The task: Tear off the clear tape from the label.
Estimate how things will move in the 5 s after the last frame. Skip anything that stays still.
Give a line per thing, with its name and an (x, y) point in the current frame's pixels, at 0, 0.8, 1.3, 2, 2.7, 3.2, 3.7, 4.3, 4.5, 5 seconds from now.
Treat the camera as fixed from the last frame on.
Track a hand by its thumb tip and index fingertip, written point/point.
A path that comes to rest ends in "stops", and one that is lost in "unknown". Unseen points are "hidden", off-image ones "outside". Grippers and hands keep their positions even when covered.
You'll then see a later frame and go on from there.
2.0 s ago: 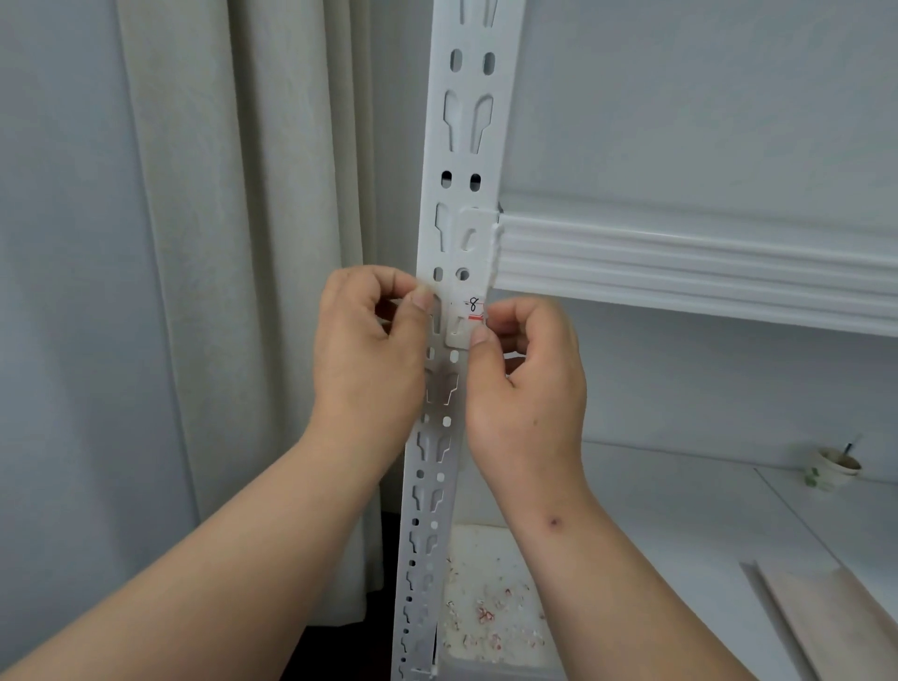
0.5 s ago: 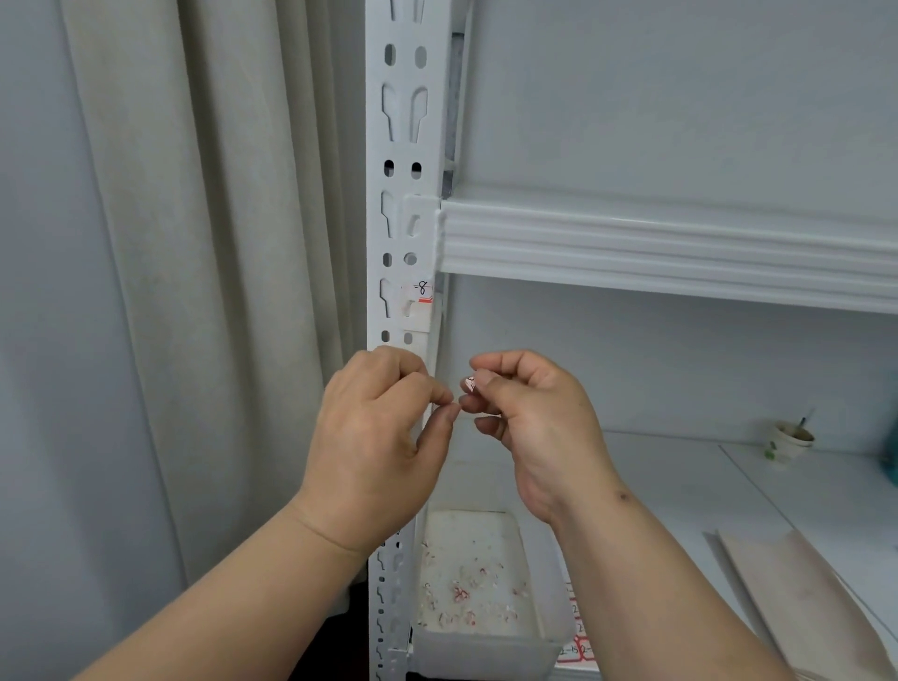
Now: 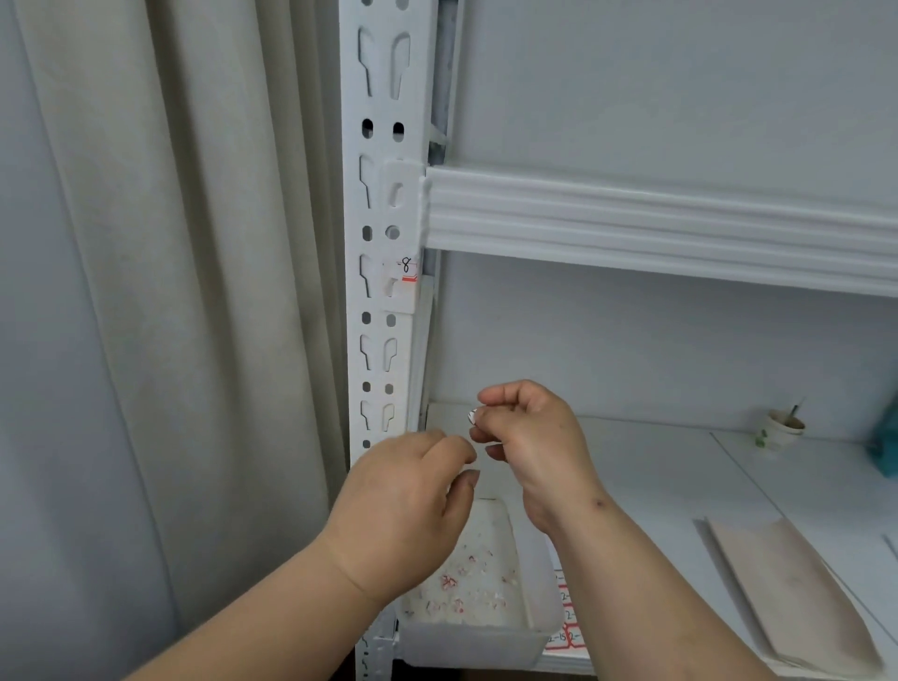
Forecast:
small torn label scrap: (474, 416) hidden hidden (479, 470) hidden hidden (474, 482) stops
left hand: (470, 470)/(466, 469) (468, 505)/(475, 517) (451, 512)/(477, 518) (442, 503)/(461, 509) (465, 505)/(474, 482) (474, 499)/(487, 478) (470, 505)/(486, 487) (470, 502)/(481, 482) (465, 514)/(479, 482) (462, 518)/(479, 485)
right hand: (477, 414)/(476, 396) (496, 485)/(478, 469) (481, 474)/(484, 472) (490, 456)/(483, 450) (487, 470)/(477, 468) (478, 473)/(476, 476) (475, 484)/(475, 480) (482, 479)/(480, 473) (479, 483)/(483, 476) (474, 486)/(482, 475)

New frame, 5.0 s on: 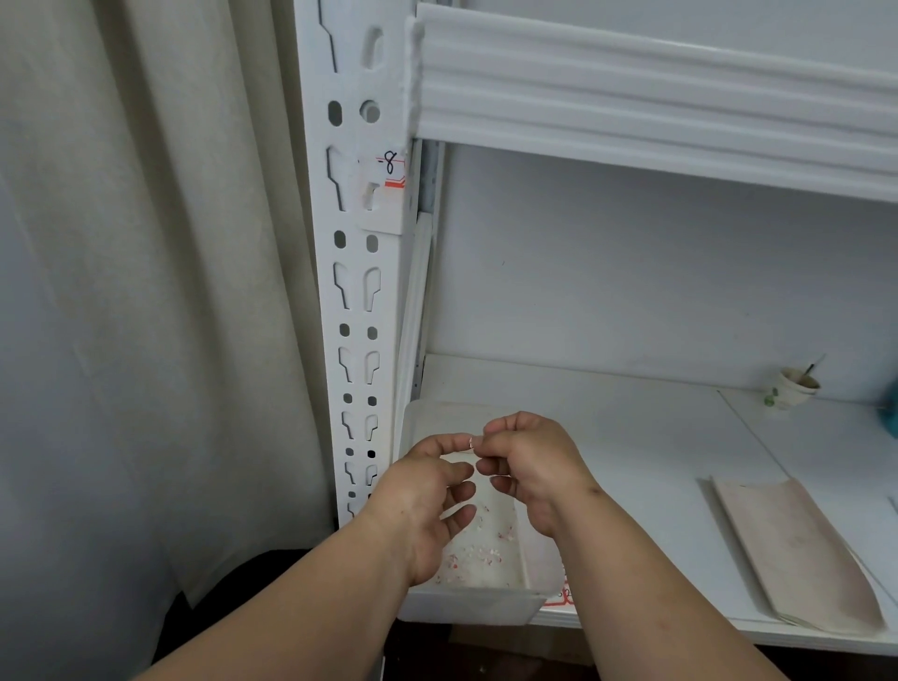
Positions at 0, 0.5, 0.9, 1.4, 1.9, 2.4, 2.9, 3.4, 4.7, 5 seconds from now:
small torn label scrap: (471, 444) (478, 452) (470, 463) (467, 458) hidden hidden hidden hidden hidden hidden
left hand: (458, 477)/(478, 442) (453, 487)/(466, 460) (443, 503)/(464, 481) (444, 504)/(465, 488) (444, 505)/(466, 490) (447, 511)/(466, 496) (446, 446)/(451, 466) (354, 191)/(320, 147) (379, 186)/(318, 165) (377, 186)/(314, 163)
right hand: (472, 443)/(481, 431) (486, 450)/(484, 436) (482, 459)/(484, 447) (485, 458)/(470, 448) (470, 443)/(470, 435) (478, 457)/(466, 445) (445, 367)/(437, 385) (419, 209)/(416, 211) (403, 190)/(408, 221) (401, 181)/(411, 218)

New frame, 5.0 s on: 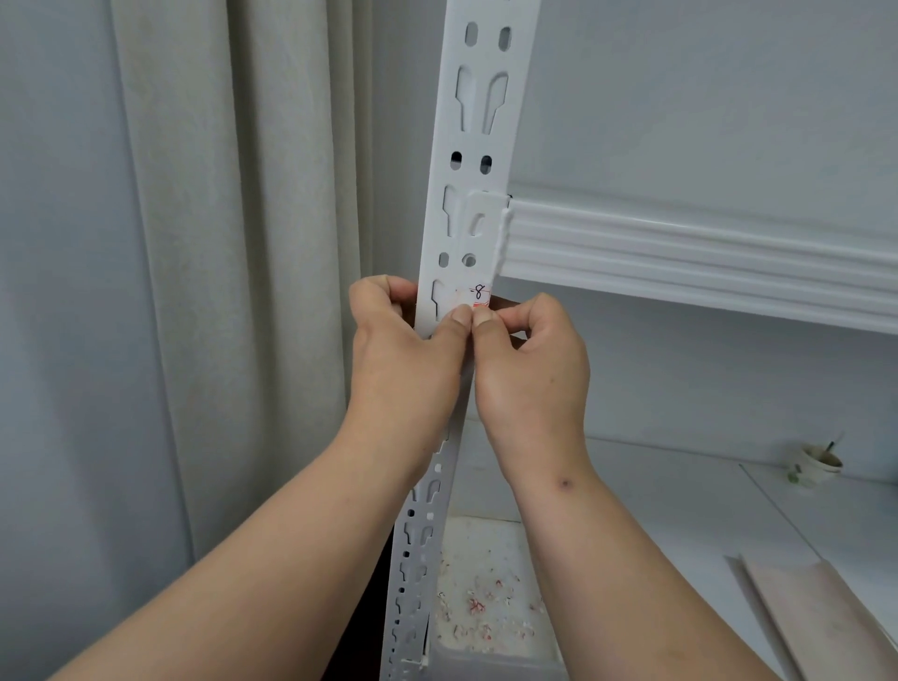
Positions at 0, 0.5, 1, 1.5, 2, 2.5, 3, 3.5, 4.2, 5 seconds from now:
left hand: (464, 303)/(421, 288) (478, 306)/(416, 274) (479, 303)/(420, 283) (480, 302)/(419, 278) (482, 300)/(419, 277) (470, 307)/(422, 275) (455, 307)/(439, 275) (449, 302)/(434, 280) (469, 300)/(440, 280) (466, 306)/(438, 282)
right hand: (482, 301)/(489, 328) (482, 305)/(486, 329) (484, 301)/(486, 330) (484, 301)/(488, 325) (486, 296)/(488, 325) (489, 300)/(489, 317) (481, 288)/(486, 313) (487, 296)/(496, 328) (480, 281)/(491, 313) (487, 281)/(499, 322)

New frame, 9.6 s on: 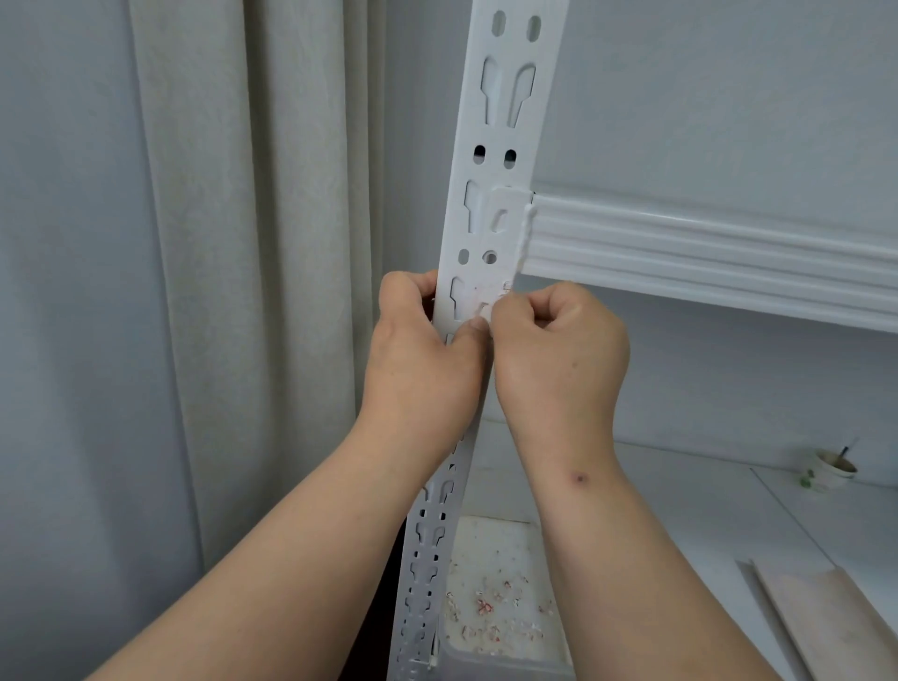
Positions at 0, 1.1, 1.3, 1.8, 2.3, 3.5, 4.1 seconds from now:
right hand: (512, 295)/(504, 323) (508, 286)/(500, 314) (508, 291)/(501, 315) (508, 290)/(500, 317) (506, 287)/(500, 317) (503, 291)/(504, 311) (505, 298)/(493, 306)

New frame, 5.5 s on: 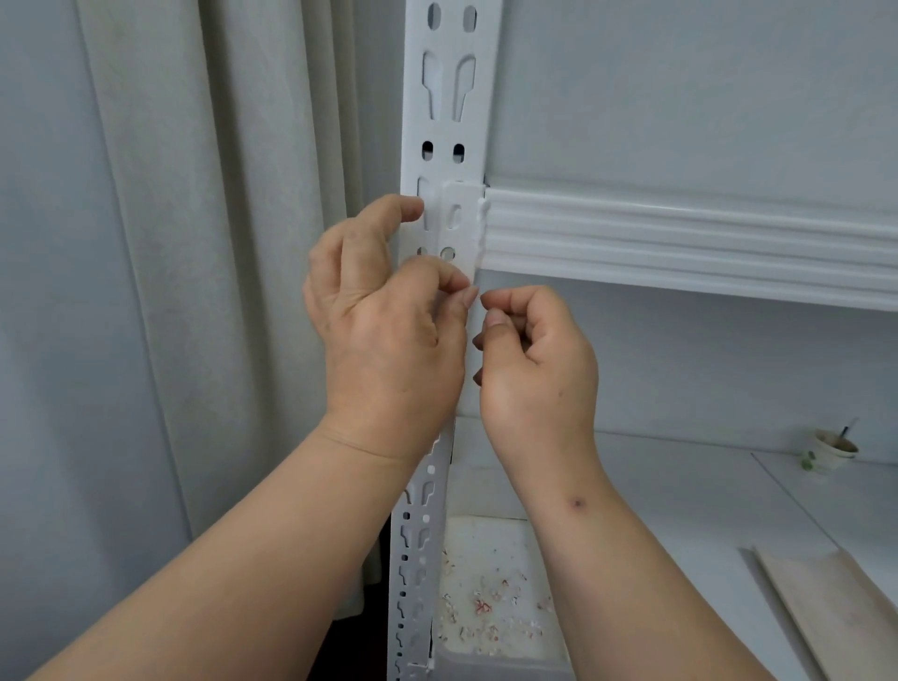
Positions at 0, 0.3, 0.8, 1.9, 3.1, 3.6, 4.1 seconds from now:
left hand: (458, 285)/(455, 290) (452, 284)/(450, 291) (447, 287)/(446, 285) (423, 280)/(426, 281) (409, 284)/(422, 296) (400, 279)/(420, 302) (434, 285)/(449, 308)
right hand: (495, 309)/(477, 297) (494, 320)/(476, 309) (484, 316)/(469, 311) (479, 321)/(467, 318) (473, 290)/(475, 308) (470, 293)/(471, 304) (471, 299)/(474, 310)

